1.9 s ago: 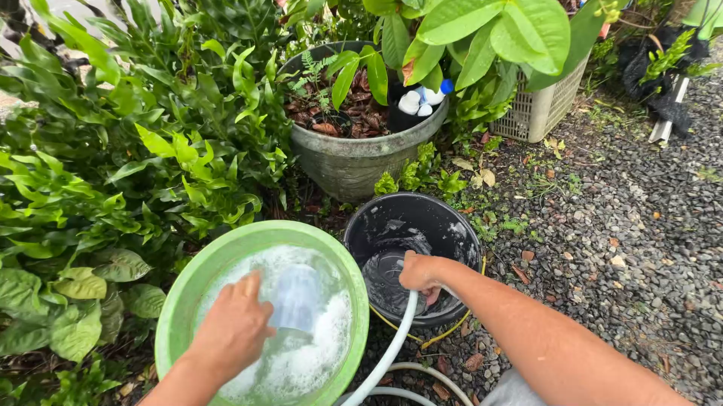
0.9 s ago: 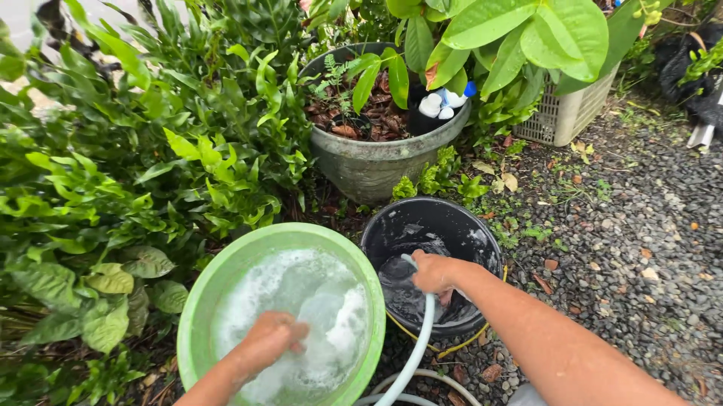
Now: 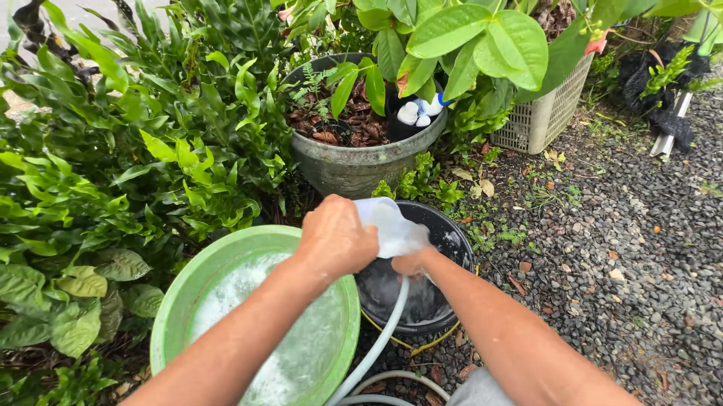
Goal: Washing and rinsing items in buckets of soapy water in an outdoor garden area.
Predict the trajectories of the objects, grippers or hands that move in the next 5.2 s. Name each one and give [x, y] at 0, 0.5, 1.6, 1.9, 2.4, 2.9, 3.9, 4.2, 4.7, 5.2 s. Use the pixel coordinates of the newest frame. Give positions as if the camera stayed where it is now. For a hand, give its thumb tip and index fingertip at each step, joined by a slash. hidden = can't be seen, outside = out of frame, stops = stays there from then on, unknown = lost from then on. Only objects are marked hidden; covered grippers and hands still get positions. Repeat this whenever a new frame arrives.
translucent plastic measuring jug: [382, 226] [370, 203] [281, 283] [331, 248] [372, 229] [386, 205] [296, 316] [321, 258] [379, 232] [369, 199]
pale gray garden hose: [384, 336] [387, 344] [394, 332] [389, 337] [384, 340] [389, 345] [397, 344] [387, 344] stops
left hand: [372, 228]/[347, 227] [368, 263]/[367, 239] [269, 306]/[272, 319] [309, 260]/[292, 281] [378, 246]/[359, 245] [373, 267]/[369, 257] [290, 320]/[284, 326] [305, 279]/[304, 296] [373, 242]/[353, 247] [376, 258]/[370, 240]
right hand: [402, 276]/[399, 266] [388, 278]/[383, 273] [402, 281]/[410, 287] [400, 282]/[408, 289] [403, 284]/[409, 287] [400, 279]/[400, 277] [412, 279]/[413, 276] [401, 277]/[397, 255] [395, 277]/[391, 266] [393, 279]/[394, 281]

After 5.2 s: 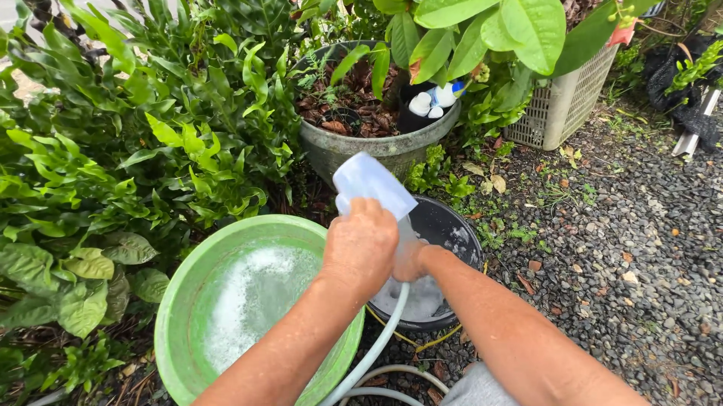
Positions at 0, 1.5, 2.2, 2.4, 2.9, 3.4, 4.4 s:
translucent plastic measuring jug: [374, 188] [336, 239] [367, 185] [369, 193] [275, 291] [298, 254] [289, 230]
left hand: [380, 248]/[375, 230] [315, 255]/[306, 274] [371, 237]/[365, 225] [354, 258]/[356, 247] [278, 326]/[277, 317] [287, 279]/[286, 292] [300, 282]/[293, 281]
right hand: [397, 271]/[398, 273] [410, 271]/[413, 268] [403, 270]/[409, 267] [402, 270]/[405, 266] [408, 271]/[418, 277] [410, 270]/[418, 277] [413, 277]/[421, 280]

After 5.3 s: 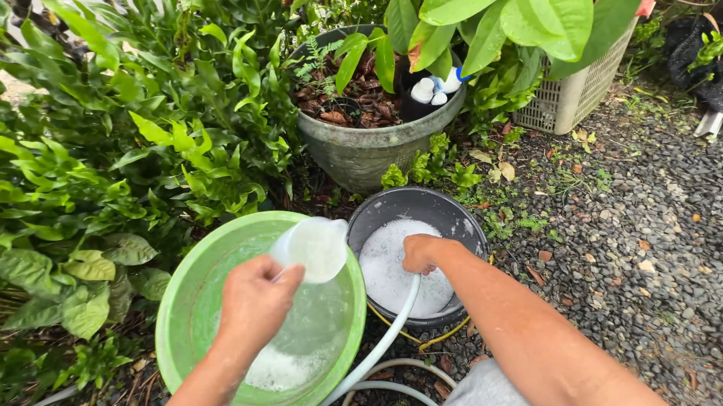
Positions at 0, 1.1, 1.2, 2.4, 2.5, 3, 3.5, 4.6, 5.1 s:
translucent plastic measuring jug: [311, 250] [285, 272] [279, 275] [295, 294] [295, 294] [295, 294] [295, 294] [269, 283] [258, 257]
pale gray garden hose: [394, 329] [397, 331] [398, 326] [372, 280] [372, 281] [371, 282] [356, 288] [382, 266] [366, 297]
left hand: [300, 272]/[289, 290] [291, 299]/[268, 286] [327, 315]/[311, 289] [336, 338]/[336, 287] [336, 338]/[336, 286] [337, 337]/[337, 289] [343, 338]/[339, 288] [360, 331]/[355, 303] [356, 328]/[354, 296]
right hand: [414, 264]/[424, 272] [413, 264]/[414, 263] [411, 263]/[412, 261] [433, 254]/[425, 248] [432, 254]/[426, 249] [428, 241]/[424, 241] [327, 250]/[326, 238] [293, 286]/[294, 283] [287, 250]/[278, 241]

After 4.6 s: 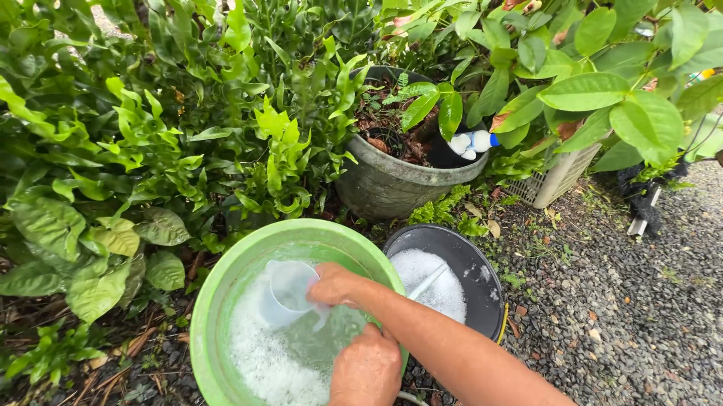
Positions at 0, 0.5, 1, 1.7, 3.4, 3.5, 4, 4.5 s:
translucent plastic measuring jug: [288, 293] [307, 265] [301, 306] [309, 313] [300, 326] [300, 318] [329, 270] [448, 282]
pale gray garden hose: [413, 294] [408, 323] [401, 328] [418, 294] [422, 295] [424, 293] [393, 321] [355, 355]
left hand: [385, 357]/[380, 328] [399, 354]/[392, 321] [394, 350]/[393, 334] [393, 363]/[389, 353] [406, 400]/[402, 377] [403, 382]/[399, 359] [399, 359]/[400, 324] [410, 313]/[403, 286]
right hand: [308, 300]/[305, 297] [330, 263]/[314, 251] [321, 305]/[308, 275] [330, 326]/[299, 299] [322, 316]/[296, 301] [321, 311]/[296, 294] [350, 297]/[322, 279] [458, 276]/[444, 256]

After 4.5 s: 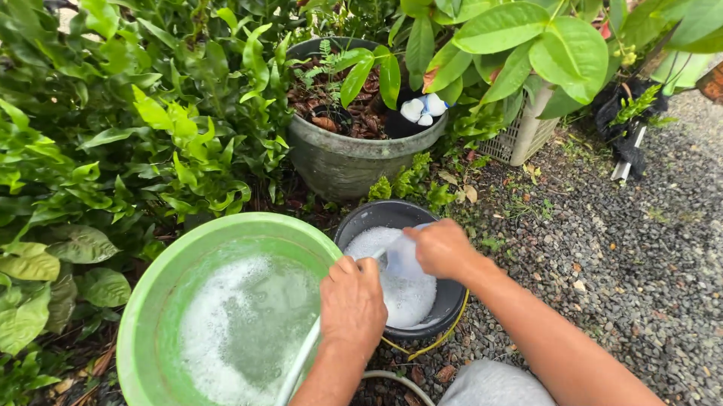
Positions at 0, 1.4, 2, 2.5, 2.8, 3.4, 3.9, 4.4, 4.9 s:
translucent plastic measuring jug: [407, 255] [397, 247] [383, 289] [408, 252] [435, 213] [383, 248] [384, 267] [396, 256] [399, 250]
left hand: [366, 292]/[357, 265] [362, 292]/[358, 252] stops
right hand: [420, 247]/[405, 228] [413, 274]/[392, 250] [396, 298]/[389, 281] [410, 267]/[416, 232] [423, 259]/[408, 223] [390, 285]/[389, 284] [394, 305]/[381, 286] [392, 262]/[409, 243] [416, 283]/[388, 266]

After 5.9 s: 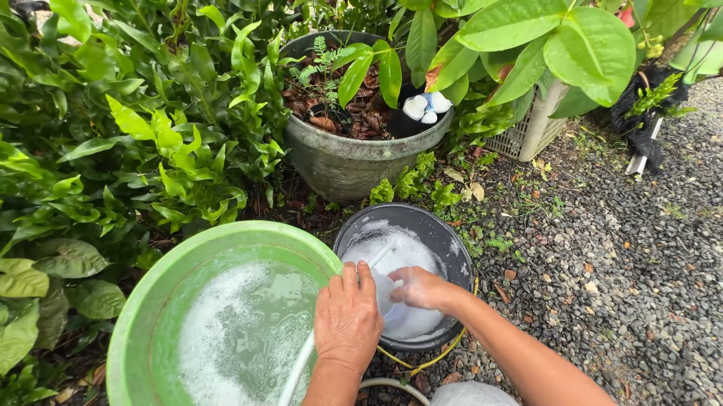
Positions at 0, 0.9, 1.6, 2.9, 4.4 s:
translucent plastic measuring jug: [382, 291] [382, 276] [385, 287] [391, 272] [410, 261]
right hand: [392, 299]/[390, 283] [400, 294]/[385, 287] [377, 306]/[389, 279] [406, 295]/[396, 292] [399, 308]/[397, 304]

